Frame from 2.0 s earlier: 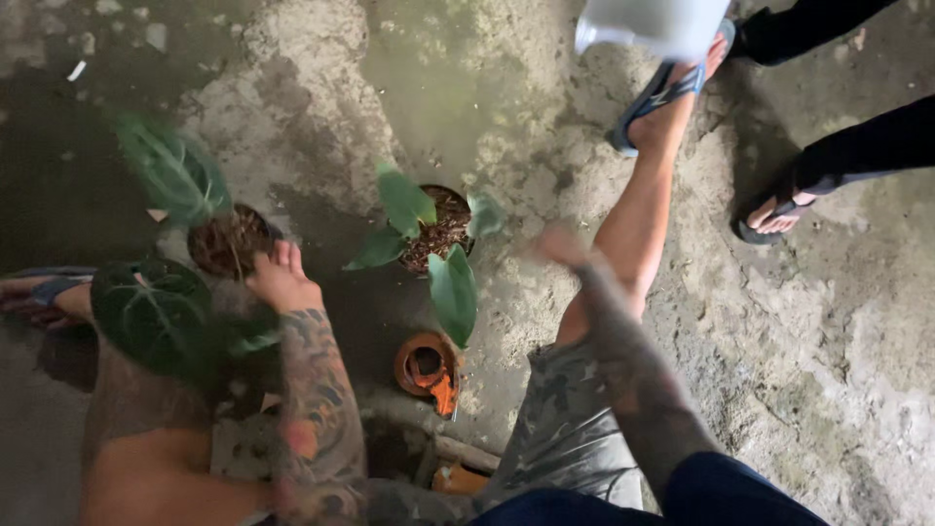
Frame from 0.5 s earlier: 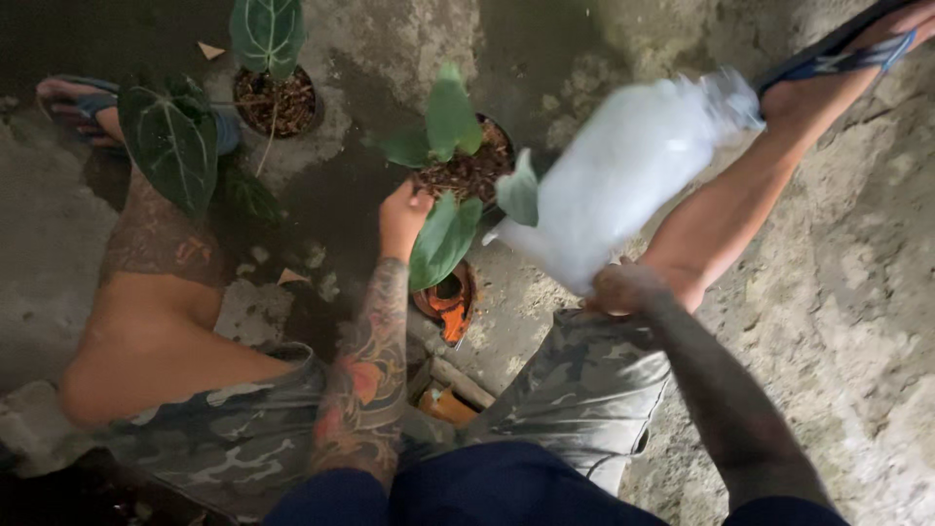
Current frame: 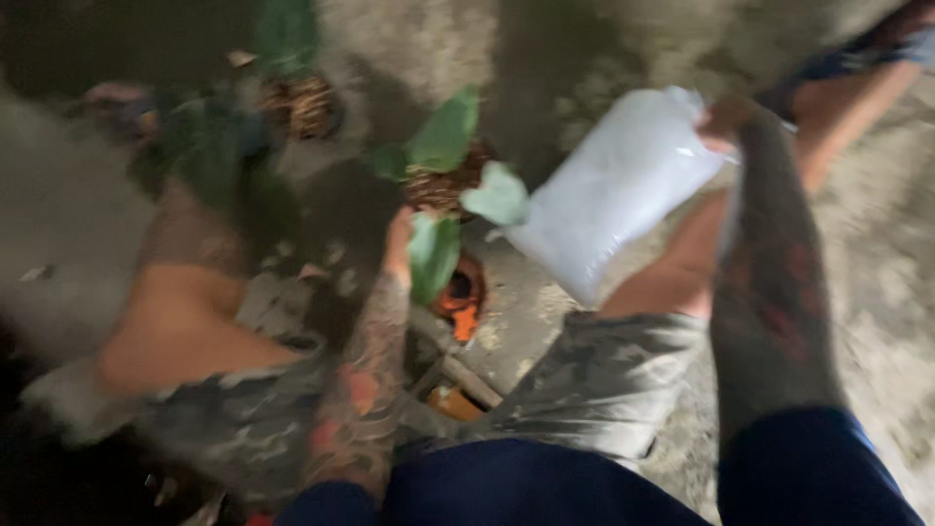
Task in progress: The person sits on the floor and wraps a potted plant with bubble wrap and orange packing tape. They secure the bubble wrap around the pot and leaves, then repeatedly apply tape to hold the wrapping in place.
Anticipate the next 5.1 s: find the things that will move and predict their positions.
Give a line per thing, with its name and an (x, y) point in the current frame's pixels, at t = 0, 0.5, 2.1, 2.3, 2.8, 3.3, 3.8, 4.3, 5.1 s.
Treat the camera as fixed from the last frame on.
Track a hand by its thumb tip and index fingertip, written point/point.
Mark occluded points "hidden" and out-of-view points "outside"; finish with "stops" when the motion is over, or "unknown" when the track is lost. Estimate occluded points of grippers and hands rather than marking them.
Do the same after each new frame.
potted plant with light green leaves: (450, 178) (457, 140) (459, 125) stops
plastic bag of white padding: (614, 190) (572, 220) (611, 210) (597, 209) stops
tuft of white padding: hidden hidden hidden (451, 275) (337, 287) (135, 23) outside outside outside
left hand: (419, 204)/(421, 219) (426, 168)/(440, 164) (642, 268)/(632, 184) (561, 269)/(572, 222) (450, 235)/(447, 233) (397, 144)/(386, 108) (408, 131)/(402, 124) (420, 146)/(419, 120) (415, 143)/(408, 132)
right hand: (686, 125)/(688, 121) (653, 181)/(658, 163) (717, 228)/(714, 236) (574, 246)/(567, 228) (508, 206)/(513, 215) (465, 129)/(476, 114) (466, 140)/(486, 108) (480, 155)/(475, 100) (475, 143)/(455, 101)

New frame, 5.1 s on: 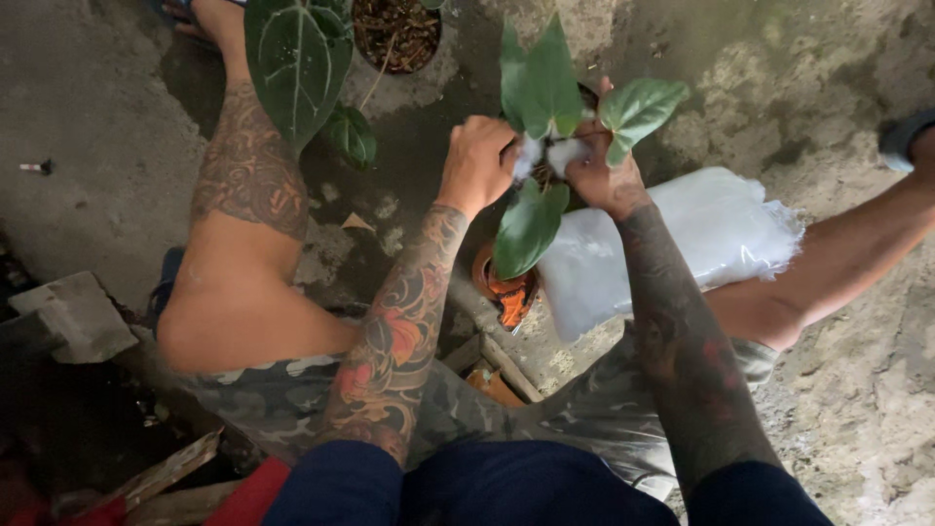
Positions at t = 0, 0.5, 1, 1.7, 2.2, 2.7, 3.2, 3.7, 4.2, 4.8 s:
potted plant with light green leaves: (552, 139) (559, 139) (555, 140) (555, 139) (553, 138) (553, 138) (558, 134) (597, 91) (552, 125) (540, 186)
left hand: (519, 152)/(515, 139) (527, 152)/(515, 125) (535, 181)/(521, 157) (544, 165)/(530, 142) (541, 159)/(528, 155) (531, 156)/(521, 149) (507, 143)/(507, 129) (534, 116)/(531, 117) (513, 152)/(524, 152) (524, 261)/(499, 228)
right hand: (576, 160)/(571, 116) (570, 171)/(580, 151) (560, 174)/(582, 154) (560, 176)/(568, 127) (565, 168)/(560, 139) (561, 190)/(567, 160) (583, 168)/(579, 180) (672, 123)/(644, 138) (562, 267)/(584, 224) (529, 309)/(509, 276)

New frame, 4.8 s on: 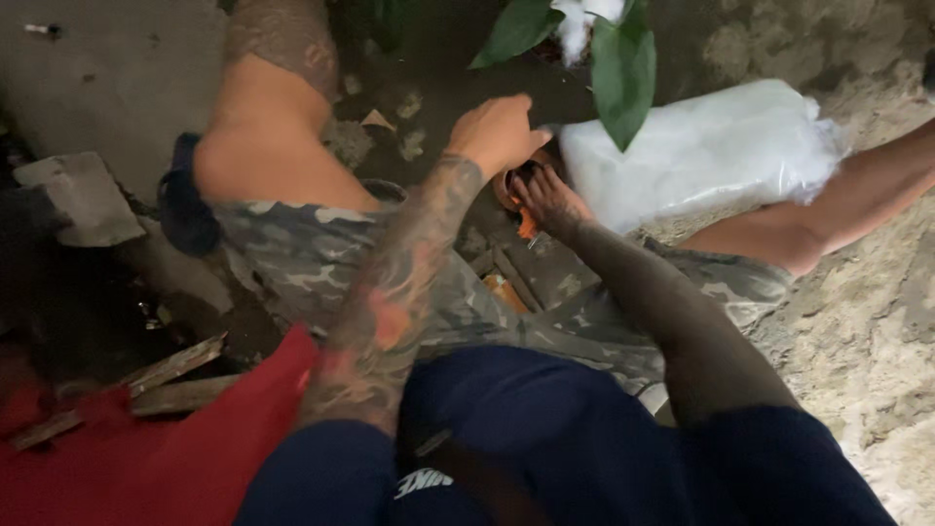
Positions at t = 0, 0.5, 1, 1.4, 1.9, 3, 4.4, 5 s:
orange tape dispenser: (523, 194) (506, 214) (559, 344) (574, 375) (542, 406) (542, 357) (540, 321) (521, 294)
left hand: (541, 137)/(520, 108) (374, 205)/(378, 160) (514, 352)/(501, 255) (503, 483)/(512, 433) (518, 438)/(508, 417) (496, 375)/(521, 338) (517, 265)/(522, 263) (441, 218)/(435, 189)
right hand: (534, 215)/(519, 180) (514, 253)/(513, 218) (616, 375)/(579, 288) (554, 400)/(556, 350) (558, 401)/(555, 373) (565, 379)/(554, 333) (543, 353)/(564, 301) (521, 307)/(542, 266)

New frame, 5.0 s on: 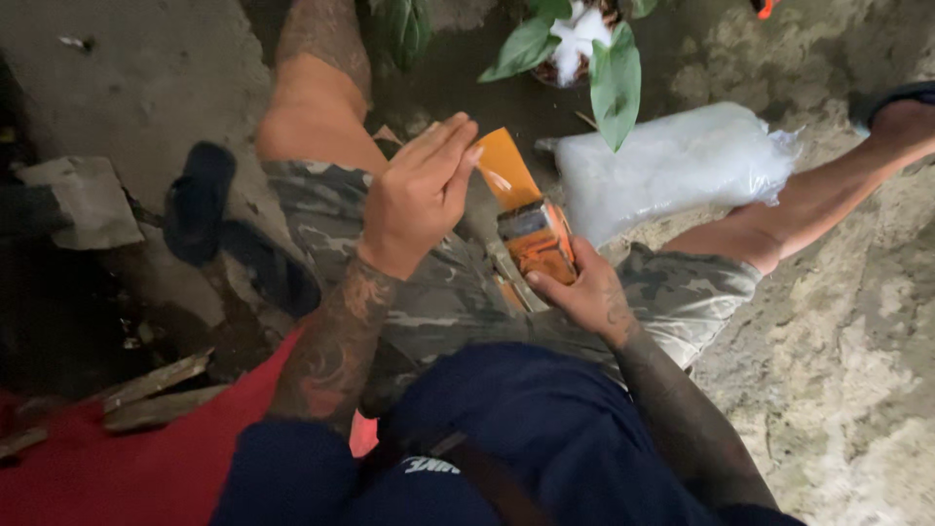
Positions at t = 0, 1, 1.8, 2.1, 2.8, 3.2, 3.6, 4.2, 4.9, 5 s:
orange tape dispenser: (538, 248) (516, 255) (499, 194) (499, 200) (538, 200) stops
strip of orange tape: (504, 167) (465, 133) (589, 237) (566, 191) (491, 97) (466, 98) (538, 129) (584, 83) (588, 72) (587, 73)
left hand: (474, 153)/(469, 125) (414, 66)/(426, 77) (593, 266)/(602, 254) (495, 170)/(506, 154) (450, 83)/(442, 66) (425, 87)/(418, 69) (470, 109)/(468, 112) (524, 99)/(525, 101) (516, 75)/(511, 76) (514, 69)/(508, 68)
right hand: (531, 277)/(550, 242) (512, 256)/(526, 264) (486, 184)/(482, 193) (474, 169)/(473, 168) (608, 141)/(545, 139) (531, 106)/(517, 102) (610, 120)/(612, 119) (699, 43)/(691, 35) (685, 44)/(683, 44) (685, 49)/(680, 51)

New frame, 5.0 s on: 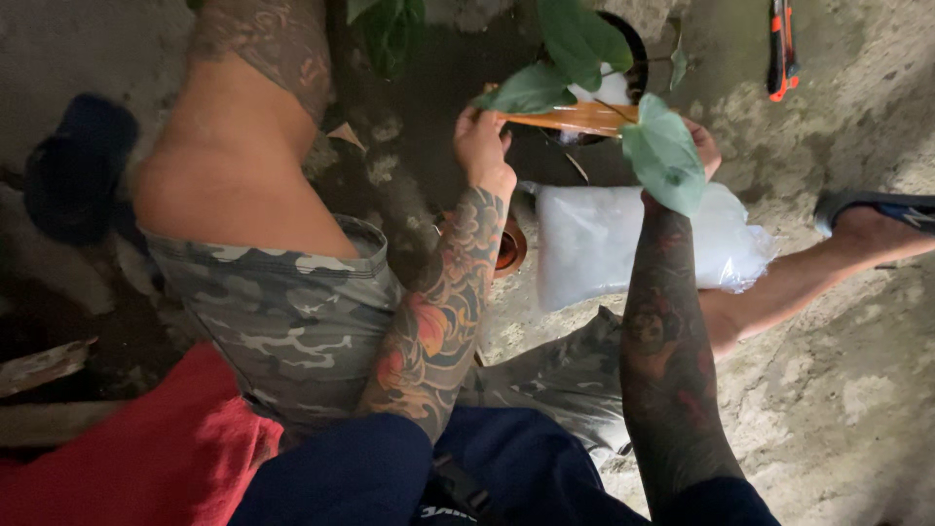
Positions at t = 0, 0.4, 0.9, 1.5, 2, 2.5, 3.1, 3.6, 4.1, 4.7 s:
left hand: (492, 96)/(486, 91) (495, 94)/(488, 84) (499, 94)/(482, 63) (495, 88)/(491, 61) (503, 84)/(495, 66) (487, 83)/(494, 66) (510, 64)/(510, 62) (516, 73)/(515, 65) (489, 81)/(485, 66) (503, 80)/(477, 54)
right hand: (679, 122)/(674, 119) (668, 134)/(665, 131) (660, 126)/(661, 124) (656, 125)/(659, 122) (656, 126)/(662, 114) (653, 129)/(660, 114) (625, 135)/(628, 117) (618, 113)/(616, 109) (611, 111)/(608, 117) (608, 127)/(593, 109)

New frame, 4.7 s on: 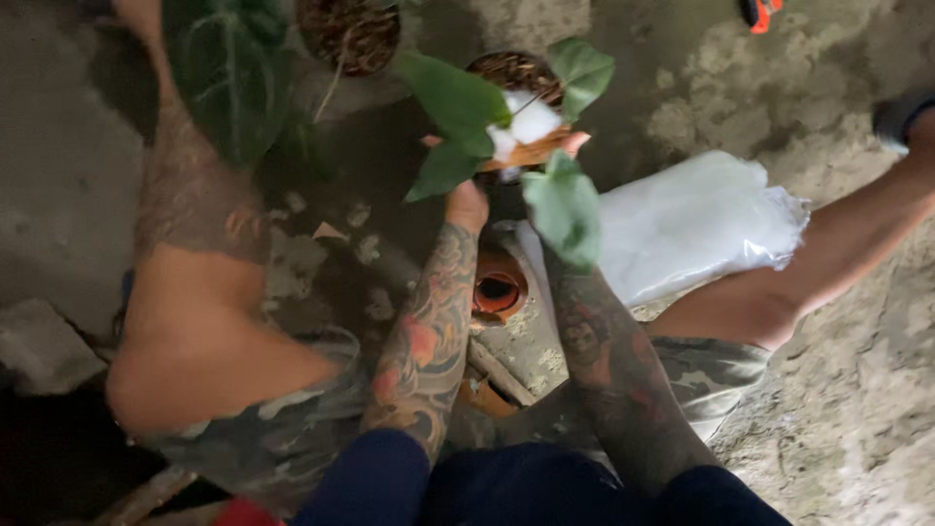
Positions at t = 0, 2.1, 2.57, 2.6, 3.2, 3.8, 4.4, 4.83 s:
orange tape dispenser: (495, 289) outside outside outside (503, 494) (517, 451) (506, 442) (515, 420)
strip of orange tape: (526, 152) (498, 153) stops
strip of orange tape: hidden hidden hidden hidden hidden hidden (426, 328) (388, 328)
left hand: (450, 136)/(423, 115) (513, 294)/(522, 273) (535, 357)/(547, 327) (541, 370)/(553, 336) (454, 396)/(478, 397) (475, 361)/(472, 352) (374, 293)/(369, 290) (317, 286)/(317, 286)
right hand: (569, 148)/(553, 131) outside outside outside outside/(518, 438) (523, 468)/(530, 381) (509, 455)/(514, 378) (511, 426)/(521, 359)

